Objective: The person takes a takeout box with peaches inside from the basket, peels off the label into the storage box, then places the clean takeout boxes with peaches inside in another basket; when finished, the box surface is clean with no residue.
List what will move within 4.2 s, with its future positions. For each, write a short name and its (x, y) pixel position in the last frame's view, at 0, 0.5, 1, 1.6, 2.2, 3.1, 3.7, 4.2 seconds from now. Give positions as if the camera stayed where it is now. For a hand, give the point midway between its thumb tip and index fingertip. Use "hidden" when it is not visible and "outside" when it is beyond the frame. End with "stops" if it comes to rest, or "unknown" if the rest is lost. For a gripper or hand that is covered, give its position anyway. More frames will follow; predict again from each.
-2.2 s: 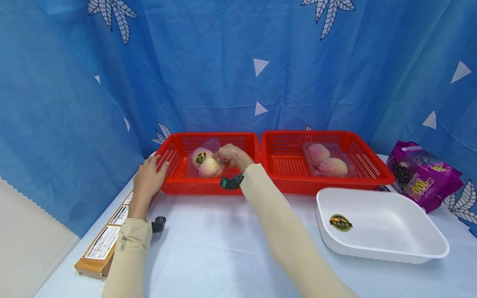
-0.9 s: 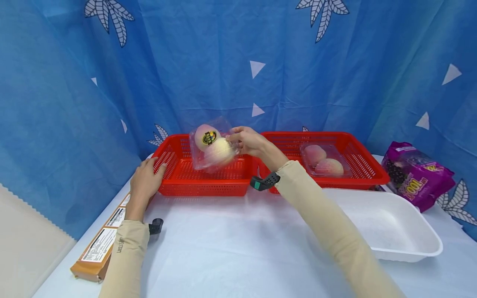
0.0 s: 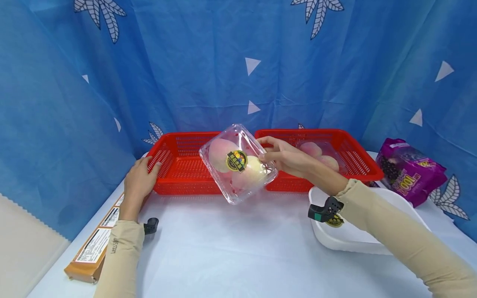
clear plastic box with two peaches: (238, 164) (254, 201) (267, 222) (266, 219) (266, 217) (267, 219) (267, 219) hidden
black and yellow sticker label: (236, 161) (257, 199) (269, 220) (271, 213) (270, 209) stops
right hand: (256, 151) (269, 182) (275, 198) (276, 197) (272, 199) (270, 203) (270, 209) (269, 209)

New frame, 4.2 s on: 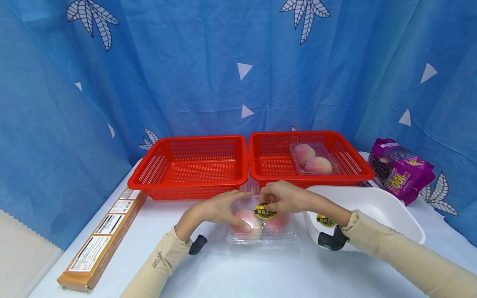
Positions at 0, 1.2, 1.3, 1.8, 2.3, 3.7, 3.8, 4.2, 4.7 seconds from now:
black and yellow sticker label: (265, 211) (273, 209) (277, 208) (305, 207) (335, 208) (358, 220) stops
right hand: (263, 211) (272, 206) (277, 206) (306, 206) (336, 204) (356, 220) (355, 220) (357, 220) (362, 220)

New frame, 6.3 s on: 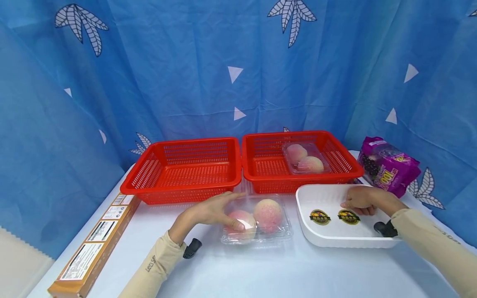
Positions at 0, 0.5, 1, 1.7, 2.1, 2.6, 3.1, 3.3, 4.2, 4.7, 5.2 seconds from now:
clear plastic box with two peaches: hidden hidden hidden (256, 220) (255, 219) (256, 220) (256, 220) (255, 222) (258, 233) (262, 234) (267, 228)
right hand: (352, 214) (352, 213) (312, 202) (257, 203) (255, 203) (255, 204) (255, 205) (255, 206) (266, 215) (273, 217) (280, 217)

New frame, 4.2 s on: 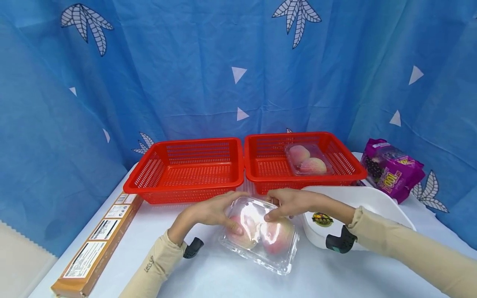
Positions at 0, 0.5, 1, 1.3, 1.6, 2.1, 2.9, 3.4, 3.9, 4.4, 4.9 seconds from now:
clear plastic box with two peaches: (260, 233) (265, 235) (270, 229) (279, 221) (283, 205) (287, 163) (283, 135) (283, 142) (276, 151) (271, 155) (271, 158)
left hand: (247, 214) (247, 207) (247, 183) (244, 170) (249, 172) stops
right hand: (268, 216) (275, 218) (283, 218) (296, 208) (304, 195) (307, 156) (300, 126) (295, 130) (286, 140) (280, 147) (283, 154)

